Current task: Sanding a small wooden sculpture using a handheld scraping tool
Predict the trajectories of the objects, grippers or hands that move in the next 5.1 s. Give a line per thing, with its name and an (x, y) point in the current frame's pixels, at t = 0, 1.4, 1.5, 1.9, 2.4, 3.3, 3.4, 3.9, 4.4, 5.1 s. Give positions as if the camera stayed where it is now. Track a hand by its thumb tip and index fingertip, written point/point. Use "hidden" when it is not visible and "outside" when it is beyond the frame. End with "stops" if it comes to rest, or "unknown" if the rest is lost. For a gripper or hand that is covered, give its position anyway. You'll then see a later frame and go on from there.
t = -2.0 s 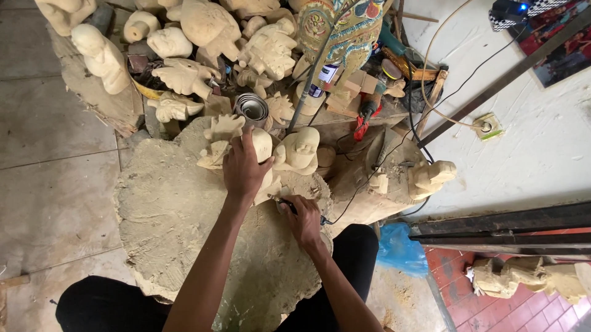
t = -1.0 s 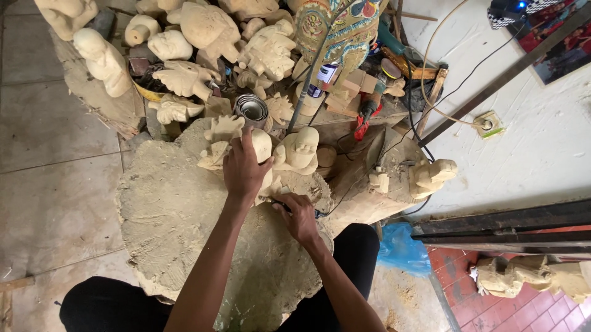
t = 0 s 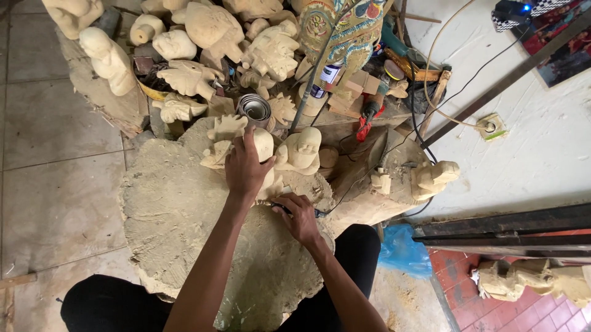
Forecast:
black corded rotary sanding tool: (285, 208) (285, 209) (286, 207) (291, 205) (298, 201) (304, 200) (304, 200) (304, 201) (299, 201) (296, 204)
right hand: (271, 206)/(272, 200) (270, 205)/(271, 199) (272, 204)/(272, 198) (277, 201)/(277, 197) (285, 194)/(286, 191) (290, 191)/(291, 188) (288, 194)/(290, 190) (291, 194)/(292, 190) (287, 195)/(287, 191) (282, 199)/(284, 195)

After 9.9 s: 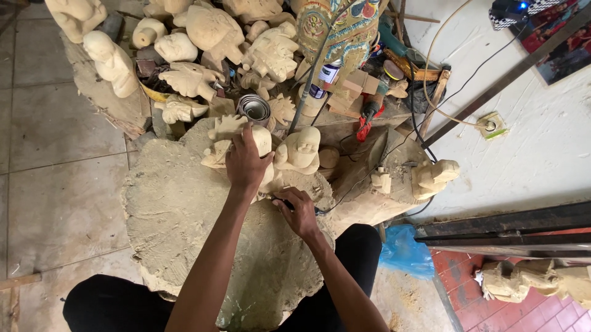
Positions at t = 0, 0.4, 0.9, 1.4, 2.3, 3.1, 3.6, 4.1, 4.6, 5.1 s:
pale wooden figurine with rounded head: (265, 162) (266, 162) (264, 162) (263, 162) (263, 161) (263, 161) (264, 161) (264, 161) (262, 170) (266, 180)
black corded rotary sanding tool: (288, 204) (289, 203) (287, 204) (288, 204) (294, 197) (297, 199) (295, 200) (297, 199) (302, 200) (307, 188)
left hand: (273, 155)/(249, 123) (272, 155)/(248, 123) (271, 154)/(246, 123) (271, 154)/(245, 122) (271, 154)/(246, 123) (270, 155)/(246, 123) (270, 155)/(246, 123) (271, 155)/(246, 123) (272, 169)/(257, 131) (272, 194)/(268, 153)
right hand: (274, 198)/(274, 195) (274, 196)/(274, 192) (273, 200)/(273, 195) (274, 201)/(274, 195) (280, 191)/(283, 189) (283, 191)/(285, 189) (282, 194)/(284, 191) (284, 191)/(286, 189) (289, 195)/(288, 190) (299, 185)/(296, 179)

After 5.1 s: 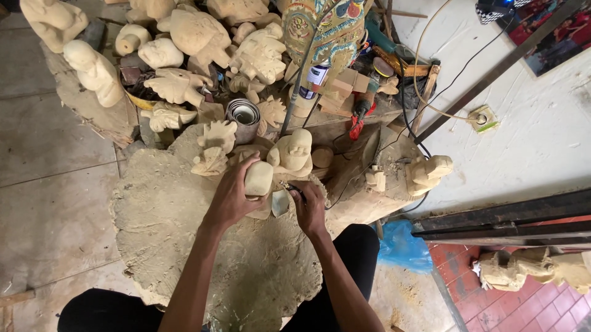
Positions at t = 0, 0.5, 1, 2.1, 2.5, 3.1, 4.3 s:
black corded rotary sanding tool: (300, 192) (294, 186) (291, 188) (288, 181) (288, 186) (288, 184) (293, 188)
right hand: (292, 189)/(289, 183) (285, 181)/(280, 175) (283, 184)/(278, 179) (280, 177)/(274, 172) (283, 187)/(277, 179) (282, 180)/(276, 175) (282, 186)/(284, 180)

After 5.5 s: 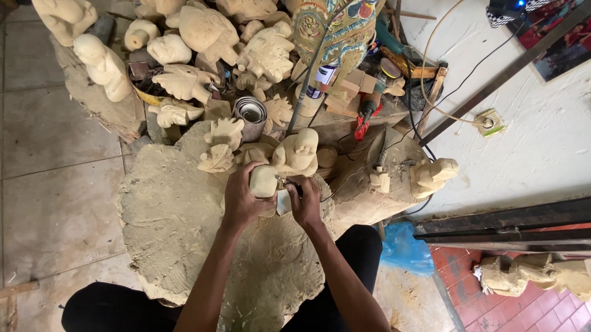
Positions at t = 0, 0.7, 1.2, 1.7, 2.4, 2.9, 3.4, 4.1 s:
black corded rotary sanding tool: (297, 187) (296, 183) (295, 193) (295, 197) (298, 188) (297, 191) (303, 178) (310, 179)

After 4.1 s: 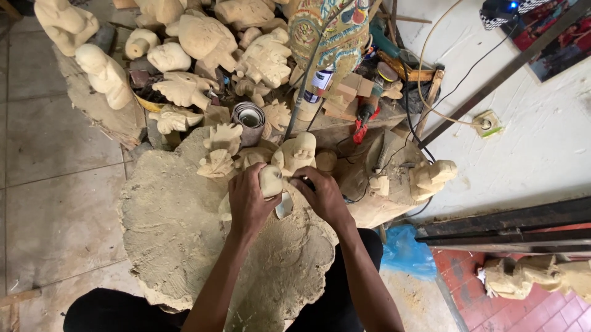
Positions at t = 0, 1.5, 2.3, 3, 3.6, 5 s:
pale wooden figurine with rounded head: (268, 186) (266, 199) (269, 199) (273, 200) stops
left hand: (279, 194)/(264, 165) (280, 191)/(265, 164) (273, 183)/(274, 160) (281, 182)/(283, 163) stops

